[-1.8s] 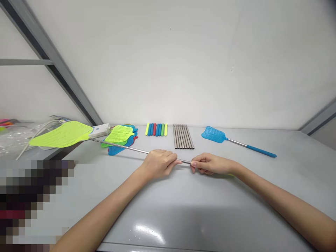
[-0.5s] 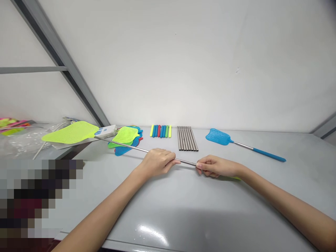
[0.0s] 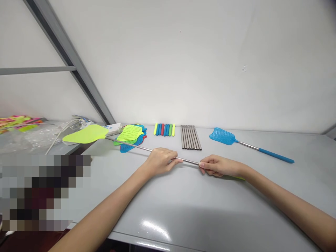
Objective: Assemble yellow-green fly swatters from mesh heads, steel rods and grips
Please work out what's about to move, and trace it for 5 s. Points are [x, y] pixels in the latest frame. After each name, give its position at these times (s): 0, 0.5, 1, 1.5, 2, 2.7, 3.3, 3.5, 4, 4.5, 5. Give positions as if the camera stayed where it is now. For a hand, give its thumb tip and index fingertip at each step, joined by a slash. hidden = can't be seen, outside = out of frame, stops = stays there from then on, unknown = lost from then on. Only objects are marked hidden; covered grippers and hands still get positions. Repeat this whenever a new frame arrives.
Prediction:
yellow-green telescopic fly swatter: [148, 150] [151, 153] [151, 152] [153, 152] [149, 157] [150, 156] [153, 148] [152, 147] [151, 145] [148, 142] [145, 150]
left hand: [181, 160]/[172, 162] [183, 162]/[175, 163] [183, 162]/[177, 163] [190, 164]/[188, 164] [194, 170]/[188, 169] [193, 166]/[183, 171] [190, 159]/[181, 164] [189, 159]/[179, 164] [183, 153]/[173, 160] [178, 150]/[168, 158] [180, 155]/[171, 164]
right hand: [201, 165]/[206, 175] [201, 165]/[206, 176] [201, 165]/[205, 177] [200, 165]/[205, 176] [199, 168]/[202, 179] [198, 168]/[198, 178] [198, 166]/[195, 174] [197, 165]/[195, 174] [198, 164]/[195, 173] [199, 163]/[195, 172] [201, 167]/[197, 174]

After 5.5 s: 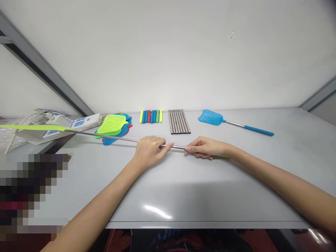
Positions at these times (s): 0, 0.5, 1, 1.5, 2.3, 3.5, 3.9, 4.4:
yellow-green telescopic fly swatter: [126, 139] [124, 141] [120, 144] [118, 146] [120, 137] [118, 139] [119, 137] [116, 144]
left hand: [172, 144]/[161, 151] [180, 151]/[175, 150] [181, 152]/[174, 154] [178, 152]/[171, 157] [176, 148]/[167, 151] [173, 148]/[166, 147] [167, 144]/[155, 148] [169, 147]/[157, 152]
right hand: [188, 150]/[186, 158] [189, 150]/[195, 158] [188, 153]/[196, 159] [186, 156]/[196, 161] [188, 150]/[195, 158] [192, 150]/[199, 157] [195, 147]/[201, 156] [199, 150]/[205, 156]

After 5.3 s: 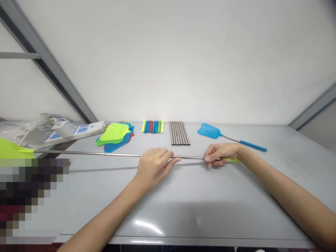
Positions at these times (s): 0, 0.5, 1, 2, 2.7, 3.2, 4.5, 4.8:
yellow-green telescopic fly swatter: [119, 154] [119, 141] [124, 144] [126, 134] [120, 138] [119, 141] [119, 137] [120, 138]
left hand: [178, 159]/[170, 159] [164, 149]/[162, 151] [180, 160]/[175, 163] [174, 149]/[165, 156] [175, 153]/[167, 154] [174, 154]/[166, 156] [169, 150]/[159, 151] [171, 152]/[162, 152]
right hand: [206, 161]/[211, 168] [199, 156]/[202, 165] [192, 162]/[199, 171] [189, 160]/[197, 166] [196, 160]/[198, 164] [192, 156]/[198, 164] [195, 156]/[203, 163] [195, 156]/[201, 165]

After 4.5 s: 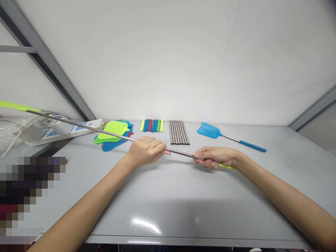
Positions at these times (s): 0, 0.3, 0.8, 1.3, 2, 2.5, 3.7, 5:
yellow-green telescopic fly swatter: [117, 136] [117, 136] [115, 137] [121, 134] [129, 132] [166, 152] [211, 163] [239, 170]
left hand: [168, 149]/[158, 150] [170, 152]/[161, 152] [172, 152]/[162, 151] [170, 150]/[159, 149] [161, 142]/[153, 141] [180, 158]/[173, 158] [170, 156]/[165, 158] [179, 164]/[171, 170]
right hand: [194, 156]/[202, 163] [195, 155]/[200, 165] [195, 157]/[199, 165] [195, 155]/[198, 164] [203, 148]/[212, 159] [191, 161]/[193, 169] [200, 166]/[206, 174] [197, 166]/[205, 179]

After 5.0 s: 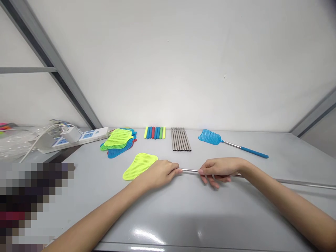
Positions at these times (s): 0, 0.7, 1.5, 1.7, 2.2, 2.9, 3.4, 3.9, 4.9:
yellow-green telescopic fly swatter: [240, 176] [240, 180] [241, 182] [238, 180] [234, 173] [231, 170] [227, 171] [231, 175] [234, 179]
left hand: [181, 170]/[173, 177] [185, 178]/[177, 183] [181, 171]/[171, 175] [178, 166]/[167, 170] [176, 165]/[164, 169] [178, 168]/[168, 173] [181, 171]/[172, 176] [186, 175]/[176, 180] [192, 181]/[182, 187]
right hand: [199, 172]/[207, 185] [195, 178]/[205, 186] [193, 173]/[199, 185] [196, 170]/[200, 181] [200, 169]/[206, 177] [201, 169]/[206, 177] [200, 170]/[206, 178] [199, 174]/[205, 182] [195, 180]/[203, 188]

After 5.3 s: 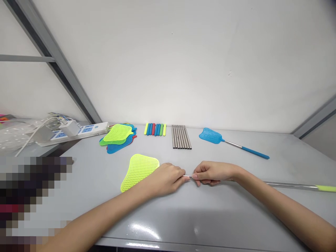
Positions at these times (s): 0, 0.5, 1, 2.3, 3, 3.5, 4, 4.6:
yellow-green telescopic fly swatter: [234, 180] [235, 170] [227, 162] [228, 165] [227, 165] [230, 170] [230, 171] [231, 173]
left hand: [189, 178]/[178, 183] [181, 170]/[171, 173] [179, 170]/[168, 174] [181, 174]/[172, 180] [181, 174]/[171, 179] [181, 174]/[169, 180] [181, 173]/[170, 179] [175, 165]/[163, 168]
right hand: [194, 178]/[202, 186] [205, 174]/[209, 177] [213, 167]/[217, 169] [205, 167]/[216, 173] [201, 168]/[210, 176] [196, 171]/[204, 180] [195, 170]/[201, 180] [195, 171]/[198, 177]

